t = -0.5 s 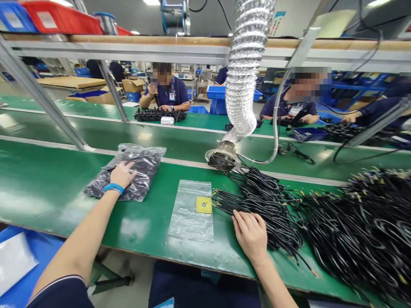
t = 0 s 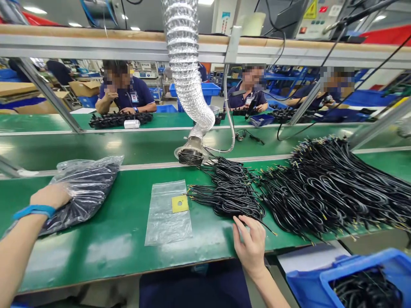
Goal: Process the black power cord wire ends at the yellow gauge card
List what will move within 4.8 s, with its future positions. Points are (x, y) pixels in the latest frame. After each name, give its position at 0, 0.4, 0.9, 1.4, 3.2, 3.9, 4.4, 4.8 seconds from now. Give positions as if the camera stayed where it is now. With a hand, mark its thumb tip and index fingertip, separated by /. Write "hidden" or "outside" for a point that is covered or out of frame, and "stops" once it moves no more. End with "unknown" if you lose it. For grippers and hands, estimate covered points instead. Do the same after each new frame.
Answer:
handful of small black clips: hidden hidden (86, 189) (134, 198) (121, 202) stops
right hand: (237, 225)/(233, 216) (206, 209)/(199, 201) (201, 200)/(197, 200) (241, 178)/(234, 176) (188, 210)/(187, 208) (193, 206)/(187, 203) stops

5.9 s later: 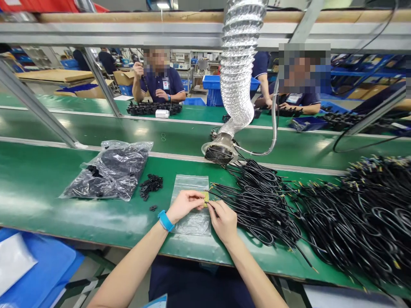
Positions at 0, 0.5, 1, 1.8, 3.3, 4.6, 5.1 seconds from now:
bundled black power cord: (245, 224) (246, 228) (249, 230) (249, 241) (257, 254) stops
small black strain relief clip: (205, 201) (205, 203) (209, 215) (208, 228) (203, 233) stops
left hand: (207, 200)/(205, 196) (207, 205)/(204, 201) (210, 215)/(209, 216) (204, 228)/(203, 213) (157, 205)/(157, 201) (201, 198)/(205, 198) (206, 206)/(209, 203)
right hand: (210, 204)/(207, 203) (211, 206)/(208, 209) (212, 212)/(210, 223) (211, 228)/(208, 229) (230, 212)/(232, 218) (216, 211)/(212, 210) (214, 212)/(210, 212)

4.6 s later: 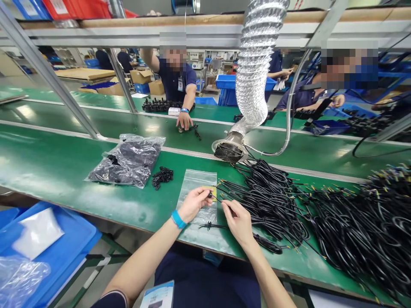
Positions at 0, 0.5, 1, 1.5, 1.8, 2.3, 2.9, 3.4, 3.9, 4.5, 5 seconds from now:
bundled black power cord: (260, 221) (260, 222) (260, 223) (261, 223) (261, 224) (260, 224) (258, 233) (247, 230) (261, 233) (263, 236) (263, 236)
small black strain relief clip: (210, 195) (213, 201) (218, 206) (218, 208) (218, 208) (219, 209) hidden hidden hidden (211, 226) (211, 226)
left hand: (210, 190)/(213, 191) (214, 198)/(217, 197) (216, 205)/(223, 203) (216, 208)/(224, 195) (217, 208)/(222, 192) (216, 209)/(220, 191) (214, 224)/(220, 224) (211, 223)/(217, 225) (211, 225)/(218, 226) (158, 185)/(158, 186) (195, 188)/(197, 187)
right hand: (224, 204)/(219, 203) (222, 205)/(218, 204) (222, 206)/(219, 211) (222, 206)/(220, 216) (221, 206)/(219, 214) (222, 208)/(218, 213) (231, 204)/(231, 206) (233, 194)/(230, 196) (223, 199)/(218, 201) (221, 199)/(217, 197) (223, 201)/(215, 195)

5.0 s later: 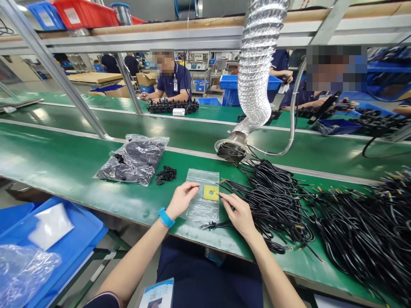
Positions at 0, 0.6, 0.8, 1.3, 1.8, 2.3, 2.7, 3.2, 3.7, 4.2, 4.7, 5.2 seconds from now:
bundled black power cord: (261, 216) (261, 216) (261, 216) (261, 216) (262, 217) (261, 218) (263, 219) (267, 223) (267, 224) (265, 224) (265, 224) (251, 224)
small black strain relief clip: (196, 187) (218, 190) (218, 190) (219, 192) (220, 193) (220, 193) (221, 196) (222, 202) (227, 206) (226, 205) (225, 210) hidden
left hand: (197, 187)/(199, 185) (219, 189)/(221, 188) (220, 189)/(223, 188) (219, 191)/(225, 191) (221, 192)/(223, 191) (222, 193)/(222, 191) (224, 200)/(224, 195) (225, 206)/(222, 201) (231, 209)/(227, 206) (229, 207)/(226, 205) (227, 213)/(227, 212) (225, 230)/(225, 229)
right hand: (224, 199)/(217, 194) (226, 199)/(218, 194) (226, 199)/(219, 195) (227, 197)/(220, 196) (227, 197)/(221, 196) (225, 198)/(221, 199) (226, 200)/(221, 196) (229, 204)/(224, 205) (229, 203)/(226, 211) (229, 206)/(224, 209) (232, 205)/(226, 206) (241, 191)/(240, 192)

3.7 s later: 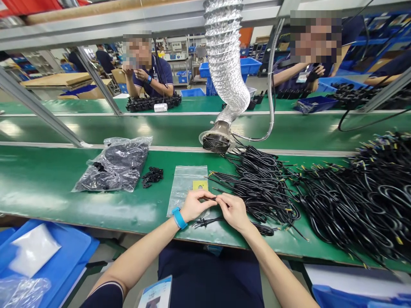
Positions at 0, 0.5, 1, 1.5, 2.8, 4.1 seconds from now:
bundled black power cord: (258, 228) (258, 228) (258, 228) (258, 228) (407, 177) hidden
bundled black power cord: (257, 222) (257, 222) (257, 222) (257, 222) (402, 176) hidden
bundled black power cord: (254, 211) (252, 211) (252, 212) (240, 213) (404, 177) hidden
left hand: (218, 202)/(215, 199) (216, 200)/(214, 198) (215, 207)/(216, 206) (216, 224)/(216, 222) (207, 209)/(210, 206) (206, 211)/(208, 211)
right hand: (217, 197)/(215, 205) (217, 199)/(214, 203) (219, 198)/(215, 199) (229, 182)/(227, 183) (387, 183)/(395, 168) (263, 194)/(270, 193)

